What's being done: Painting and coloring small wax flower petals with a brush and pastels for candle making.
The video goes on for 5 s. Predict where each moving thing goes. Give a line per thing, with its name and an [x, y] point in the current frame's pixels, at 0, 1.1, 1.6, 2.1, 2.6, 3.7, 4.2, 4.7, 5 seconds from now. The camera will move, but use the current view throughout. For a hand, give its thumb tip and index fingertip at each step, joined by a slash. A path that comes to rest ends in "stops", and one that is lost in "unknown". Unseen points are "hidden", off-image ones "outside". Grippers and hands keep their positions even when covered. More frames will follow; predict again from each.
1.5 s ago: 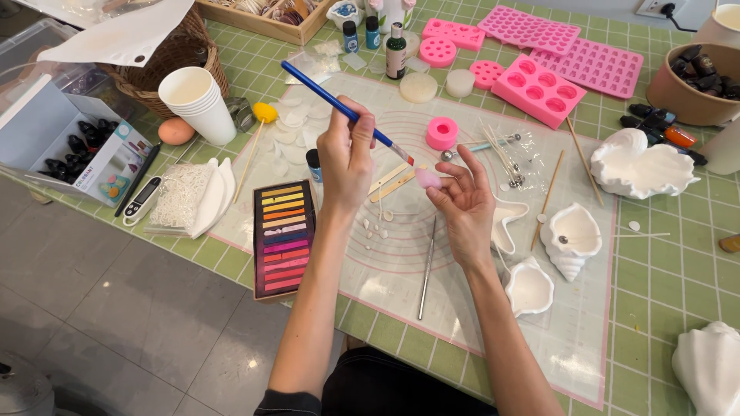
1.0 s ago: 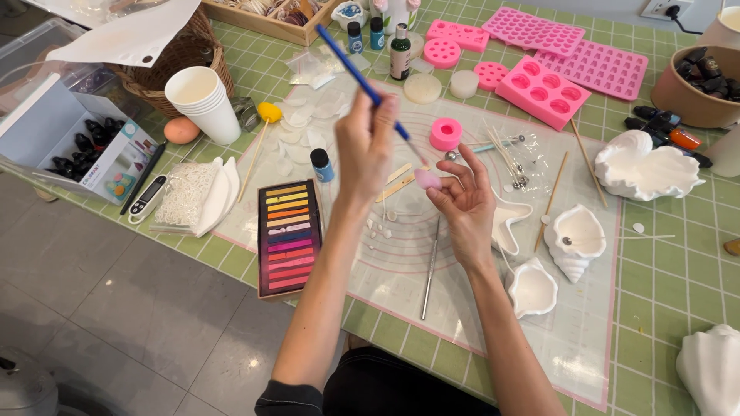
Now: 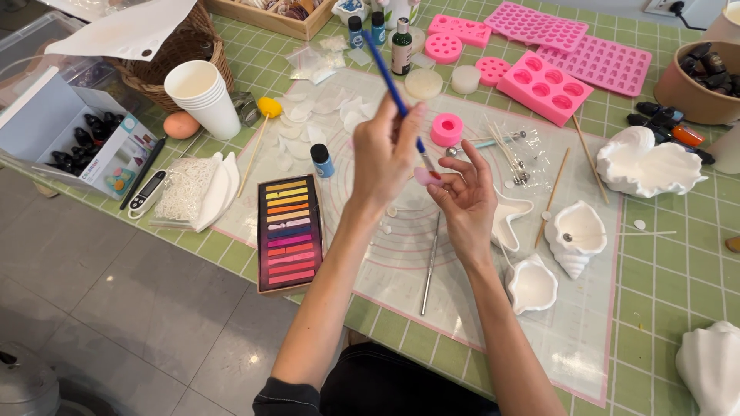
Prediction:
blue paintbrush: [400, 104] [397, 130] [389, 131] [388, 134] [402, 128] [354, 101] [353, 107] [360, 126] [381, 111]
pink wax petal: [427, 177] [442, 170] [438, 178] [445, 179] [445, 178] [437, 180] [414, 181] [420, 174] [438, 163]
pink wax petal: hidden hidden hidden hidden hidden hidden [367, 154] [381, 149] [391, 145]
left hand: [423, 108]/[419, 110] [425, 131]/[417, 143] [410, 129]/[401, 145] [414, 132]/[407, 145] [432, 127]/[422, 138] [377, 112]/[380, 113] [355, 126]/[350, 116] [358, 135]/[359, 134] [387, 137]/[381, 128]
right hand: [430, 187]/[464, 140] [450, 182]/[433, 165] [455, 178]/[431, 174] [461, 179]/[441, 173] [463, 179]/[440, 178] [454, 181]/[433, 175] [426, 188]/[412, 177] [427, 184]/[417, 169] [448, 174]/[433, 163]

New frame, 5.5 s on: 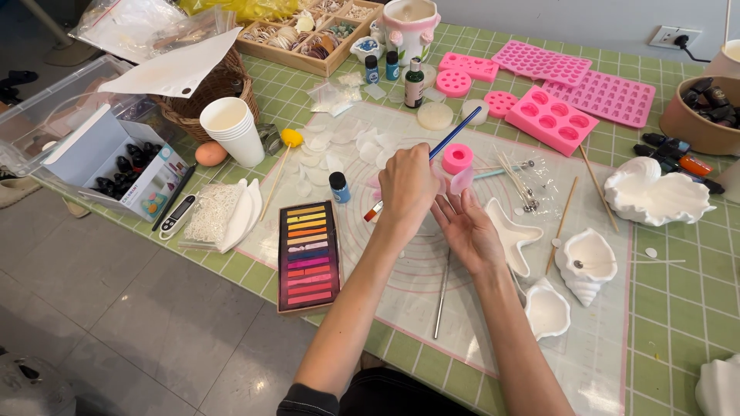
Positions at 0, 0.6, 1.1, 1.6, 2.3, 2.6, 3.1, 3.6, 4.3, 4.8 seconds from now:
blue paintbrush: [425, 159] [429, 165] [416, 177] [414, 186] [422, 190] [428, 194] [439, 200] [443, 201] [402, 180] [361, 150]
pink wax petal: [461, 180] [463, 181] [458, 181] [450, 187] [457, 188] [461, 193] [470, 194] [475, 192] [483, 190] [468, 187]
pink wax petal: [421, 173] [447, 180] [441, 182] [434, 185] hidden hidden hidden hidden [466, 188] [454, 187]
left hand: [428, 166]/[426, 164] [444, 161]/[435, 164] [435, 183]/[429, 177] [426, 178]/[420, 186] [430, 180]/[428, 184] [435, 185]/[434, 181] [448, 192]/[445, 193] [458, 191]/[453, 191] [416, 174]/[415, 172] [366, 157]/[366, 157]
right hand: [469, 193]/[457, 179] [469, 191]/[458, 175] [465, 192]/[453, 180] [457, 198]/[452, 185] [453, 199]/[456, 182] [458, 202]/[464, 182] [472, 198]/[490, 182] [474, 198]/[494, 182] [477, 195]/[502, 179] [465, 193]/[484, 171]

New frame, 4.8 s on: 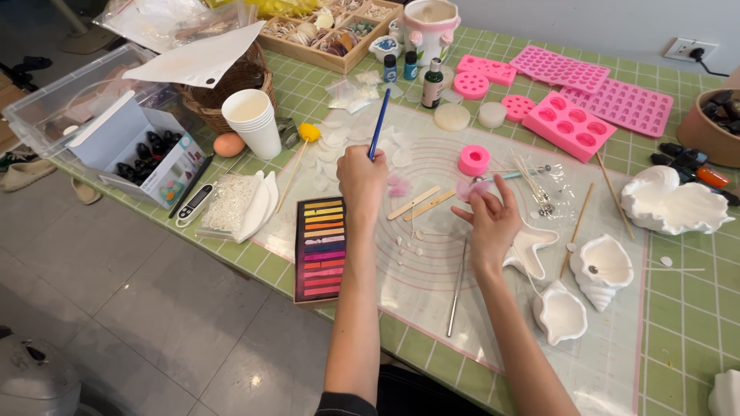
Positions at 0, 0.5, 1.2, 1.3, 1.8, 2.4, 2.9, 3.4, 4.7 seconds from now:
blue paintbrush: [373, 148] [383, 120] [387, 129] [386, 121] [322, 121] [305, 136] [309, 119] [376, 151] [293, 224]
pink wax petal: [480, 190] [426, 162] [414, 159] [411, 159] [400, 154] [392, 160] stops
pink wax petal: [465, 190] [414, 169] [400, 167] [384, 170] stops
translucent whitish wax petal: hidden hidden hidden hidden hidden hidden [330, 132] [410, 160] [405, 244]
left hand: [379, 155]/[378, 155] [391, 119]/[389, 120] [389, 135]/[388, 126] [385, 121]/[387, 115] [326, 113]/[326, 112] [318, 145]/[312, 135] [327, 129]/[319, 131] [403, 161]/[402, 168] [300, 219]/[308, 226]
right hand: [476, 195]/[496, 175] [432, 165]/[423, 146] [418, 165]/[424, 146] [415, 165]/[420, 146] [403, 146]/[407, 153] [396, 126]/[392, 138] [418, 126]/[407, 133] [424, 163]/[403, 154] [420, 241]/[397, 239]

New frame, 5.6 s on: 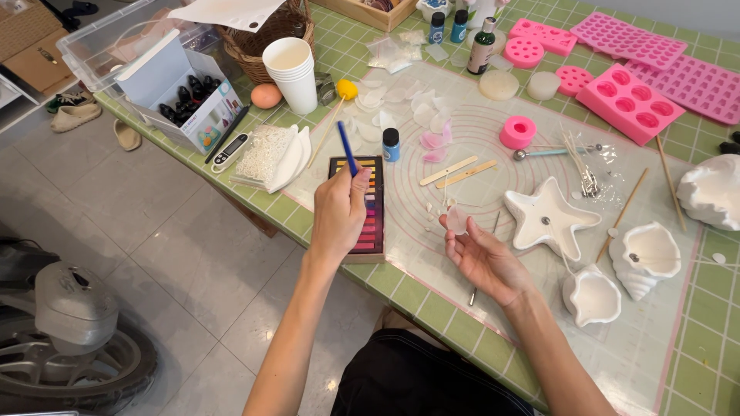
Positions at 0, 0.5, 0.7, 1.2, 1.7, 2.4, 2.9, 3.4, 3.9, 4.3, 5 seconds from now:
blue paintbrush: [353, 170] [333, 169] [353, 166] [412, 217] [437, 215] [432, 184] [445, 190] [438, 177] [433, 166] [449, 174] [449, 175]
translucent whitish wax petal: [457, 220] [457, 221] [458, 220] [467, 220] [472, 218] [467, 218] [475, 214] stops
left hand: [360, 170]/[364, 178] [345, 167]/[345, 171] [375, 164]/[374, 167] [449, 209]/[448, 214] [464, 213]/[459, 219] [460, 188]/[458, 199] [467, 191]/[464, 201] [466, 178]/[466, 192] [462, 170]/[465, 183] [467, 177]/[467, 186] [473, 174]/[469, 184]
right hand: [475, 220]/[448, 217] [474, 222]/[449, 214] [476, 221]/[452, 215] [485, 223]/[465, 209] [487, 223]/[471, 202] [483, 224]/[466, 205] [488, 221]/[471, 203] [492, 220]/[476, 204] stops

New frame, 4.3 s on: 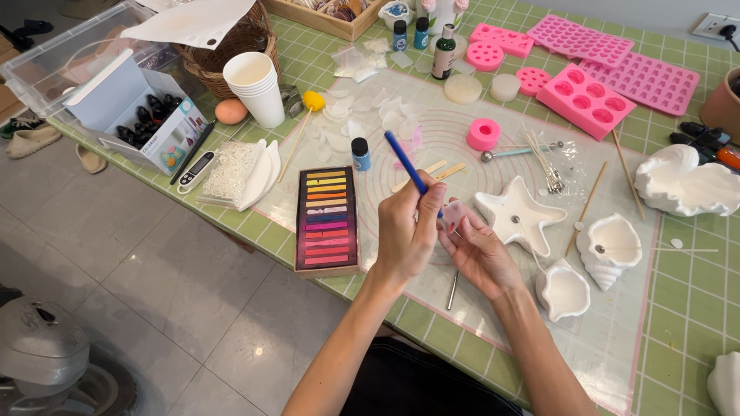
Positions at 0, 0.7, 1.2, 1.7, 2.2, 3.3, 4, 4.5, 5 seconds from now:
blue paintbrush: [417, 180] [417, 182] [425, 184] [398, 185] [270, 187] [292, 183] [415, 208] [427, 204] [437, 208]
left hand: [435, 183]/[437, 192] [441, 180]/[438, 189] [449, 182]/[444, 190] [412, 182]/[414, 187] [293, 188]/[293, 196] [306, 189]/[303, 184] [437, 207]/[431, 214] [443, 202]/[437, 207] [455, 205]/[445, 210]

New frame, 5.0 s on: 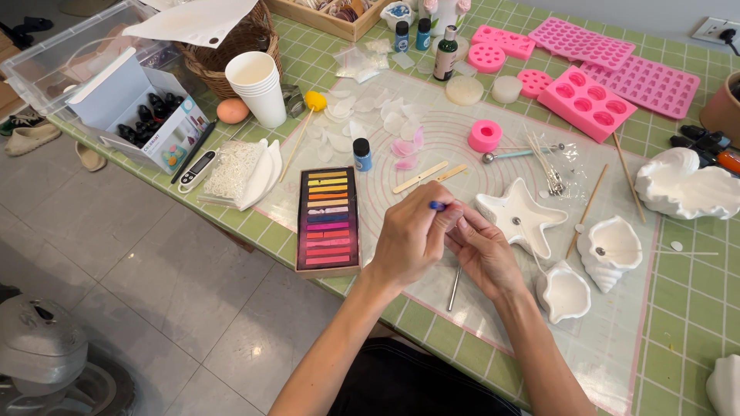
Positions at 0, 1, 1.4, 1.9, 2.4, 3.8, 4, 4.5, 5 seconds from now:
blue paintbrush: [439, 208] [419, 179] [412, 176] [423, 178] [454, 187] [466, 205] [481, 208] [471, 200] [478, 177]
translucent whitish wax petal: [453, 216] [463, 215] [466, 220] [470, 215] [475, 217] [480, 217] stops
left hand: [457, 205]/[447, 210] [449, 186]/[448, 195] [446, 178]/[448, 188] [457, 186]/[455, 195] [472, 191]/[468, 199] [492, 194]/[481, 197] [493, 213]/[490, 215] [491, 205]/[483, 206] [491, 191]/[485, 190]
right hand: [464, 222]/[451, 203] [475, 220]/[459, 204] [484, 218]/[470, 209] [485, 219]/[470, 208] [485, 213]/[459, 198] [484, 215]/[471, 203] [482, 218]/[466, 202] [485, 213]/[471, 199] [482, 210]/[464, 196]

